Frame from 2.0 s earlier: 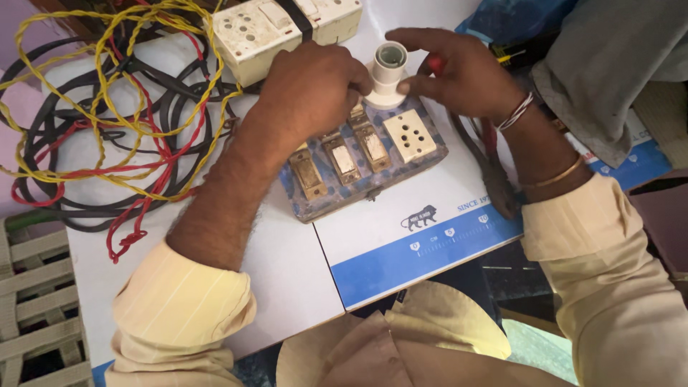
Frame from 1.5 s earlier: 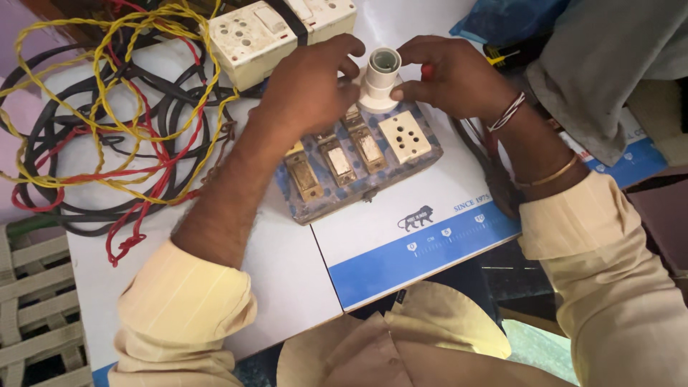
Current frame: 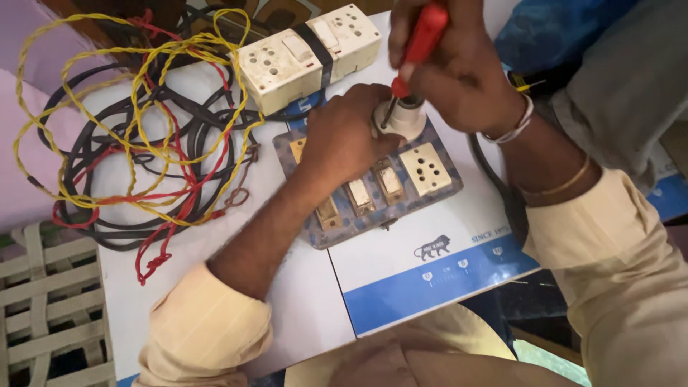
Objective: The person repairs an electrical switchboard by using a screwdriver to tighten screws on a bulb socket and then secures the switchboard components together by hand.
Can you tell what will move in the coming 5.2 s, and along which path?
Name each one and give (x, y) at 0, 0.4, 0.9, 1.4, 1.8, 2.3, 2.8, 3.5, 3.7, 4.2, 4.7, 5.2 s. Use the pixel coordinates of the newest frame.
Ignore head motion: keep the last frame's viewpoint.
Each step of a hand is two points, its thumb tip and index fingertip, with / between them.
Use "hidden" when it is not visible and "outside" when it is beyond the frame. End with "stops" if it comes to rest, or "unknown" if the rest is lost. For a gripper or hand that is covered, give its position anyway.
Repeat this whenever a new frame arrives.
red-handled screwdriver: (413, 62) (418, 46) (409, 57) (405, 59) (409, 62) (466, 31) (440, 68) (433, 78) (433, 79) (437, 77) stops
left hand: (399, 144)/(388, 96) (398, 143)/(385, 79) (397, 144)/(382, 75) (396, 146)/(384, 102) (396, 146)/(387, 105) (396, 146)/(392, 98) (394, 149)/(385, 107) (363, 113)/(373, 78) (365, 110)/(377, 80) (384, 122)/(405, 87) (381, 126)/(389, 87) (375, 122)/(382, 91)
right hand: (405, 76)/(408, 14) (414, 68)/outside (400, 84)/outside (395, 90)/(406, 7) (386, 81)/(413, 14) (501, 3)/(483, 4) (418, 103)/(399, 85) (413, 124)/(398, 94) (414, 125)/(399, 94) (415, 124)/(407, 82) stops

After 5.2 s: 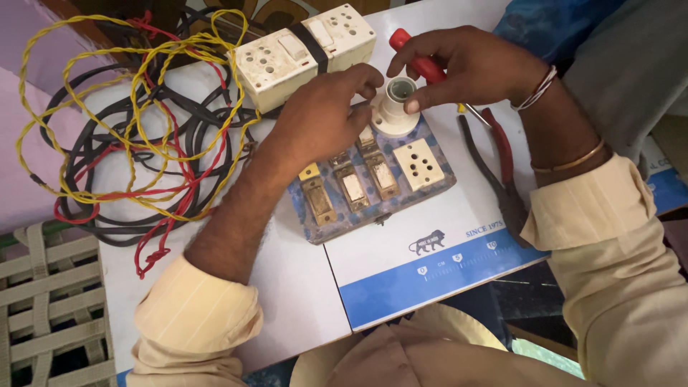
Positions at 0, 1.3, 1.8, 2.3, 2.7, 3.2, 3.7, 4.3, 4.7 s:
white bulb socket: (398, 106) (397, 109) (398, 100) (400, 92) (402, 82) stops
red-handled screwdriver: (431, 71) (423, 83) (425, 80) (428, 78) (429, 69) stops
left hand: (369, 114)/(375, 83) (364, 111)/(378, 98) (363, 111)/(372, 97) (361, 117)/(373, 95) (371, 133)/(376, 87) (368, 107)/(368, 92) (372, 116)/(372, 84) (375, 112)/(372, 80) (379, 104)/(373, 89)
right hand: (411, 113)/(396, 76) (406, 131)/(400, 90) (403, 120)/(407, 87) (405, 110)/(401, 82) (405, 93)/(396, 59) (405, 91)/(393, 51) (402, 94)/(393, 55) (405, 105)/(403, 69) (401, 107)/(406, 71)

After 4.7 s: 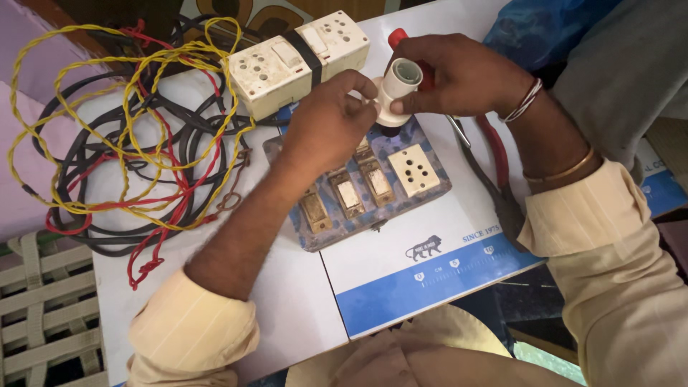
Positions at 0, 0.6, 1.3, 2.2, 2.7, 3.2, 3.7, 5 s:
white bulb socket: (397, 92) (394, 103) (399, 84) (393, 115) stops
red-handled screwdriver: (427, 75) (422, 84) (428, 71) (418, 94) (425, 42) (440, 45) (432, 58) (438, 97)
small metal screw: (375, 102) (373, 96) (370, 89) (379, 82) (386, 77) (392, 72) (401, 85) hidden
left hand: (375, 110)/(369, 95) (370, 106)/(369, 99) (366, 95)/(369, 81) (368, 98)/(374, 80) (384, 80)/(377, 67) (387, 82)/(372, 46) (395, 133)/(391, 90) (394, 129)/(388, 86)
right hand: (397, 112)/(401, 76) (399, 126)/(401, 89) (398, 101)/(398, 66) (404, 138)/(390, 95) (411, 65)/(390, 44) (403, 70)/(410, 56) (407, 86)/(407, 76) (407, 107)/(402, 96)

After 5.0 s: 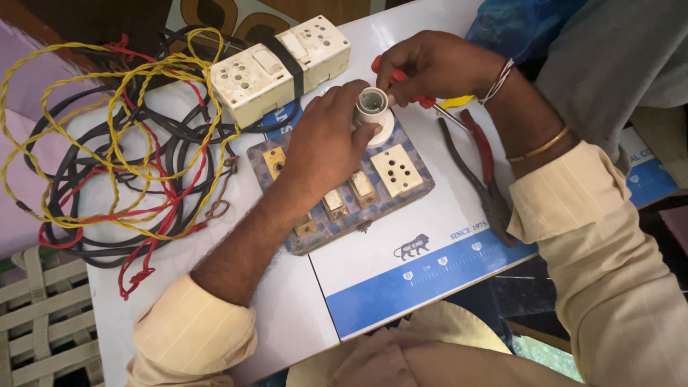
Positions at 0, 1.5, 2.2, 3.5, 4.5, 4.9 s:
red-handled screwdriver: (419, 96) (423, 94) (423, 99) (400, 47) (392, 51) (390, 52)
left hand: (376, 129)/(367, 87) (367, 104)/(348, 80) (373, 113)/(352, 82) (366, 136)/(358, 99) stops
right hand: (389, 107)/(384, 96) (388, 84)/(375, 84) (385, 99)/(382, 95) (420, 29)/(406, 25) unknown

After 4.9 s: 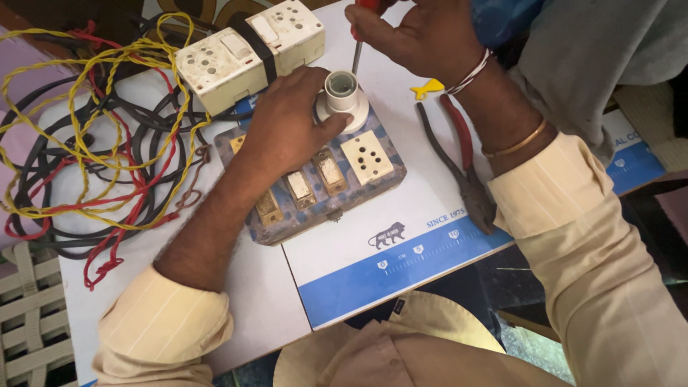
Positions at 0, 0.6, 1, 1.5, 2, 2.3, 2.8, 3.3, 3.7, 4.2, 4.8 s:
right hand: (357, 28)/(364, 11) (361, 17)/(366, 15) (349, 20)/(355, 7) (348, 19)/(360, 16) (349, 23)/(359, 15) (355, 18)/(350, 13) (346, 22)/(358, 17) (345, 22)/(357, 18) (355, 23)/(355, 16) (353, 19)/(358, 23) (346, 19)/(357, 17)

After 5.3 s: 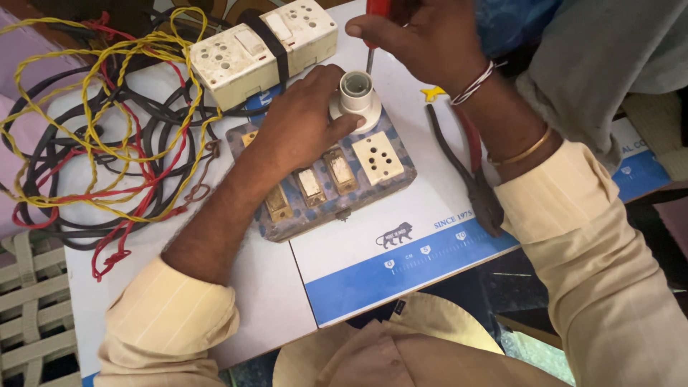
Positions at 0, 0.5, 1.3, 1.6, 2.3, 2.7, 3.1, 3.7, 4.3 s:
red-handled screwdriver: (375, 22) (375, 21) (370, 38) (371, 38) (365, 40) (368, 35) (371, 18) (368, 34) (376, 26)
left hand: (358, 122)/(344, 84) (358, 122)/(344, 84) (357, 126)/(345, 84) (348, 129)/(345, 83) (358, 117)/(348, 83) (356, 123)/(346, 83) (359, 122)/(352, 67) (362, 107)/(356, 62) (358, 107)/(357, 63)
right hand: (359, 27)/(376, 22) (356, 31)/(369, 20) (368, 28)/(366, 16) (368, 32)/(376, 25) (372, 35)/(368, 29) (365, 30)/(375, 25) (363, 26)/(377, 24) (375, 30)/(366, 20) (368, 33)/(381, 28)

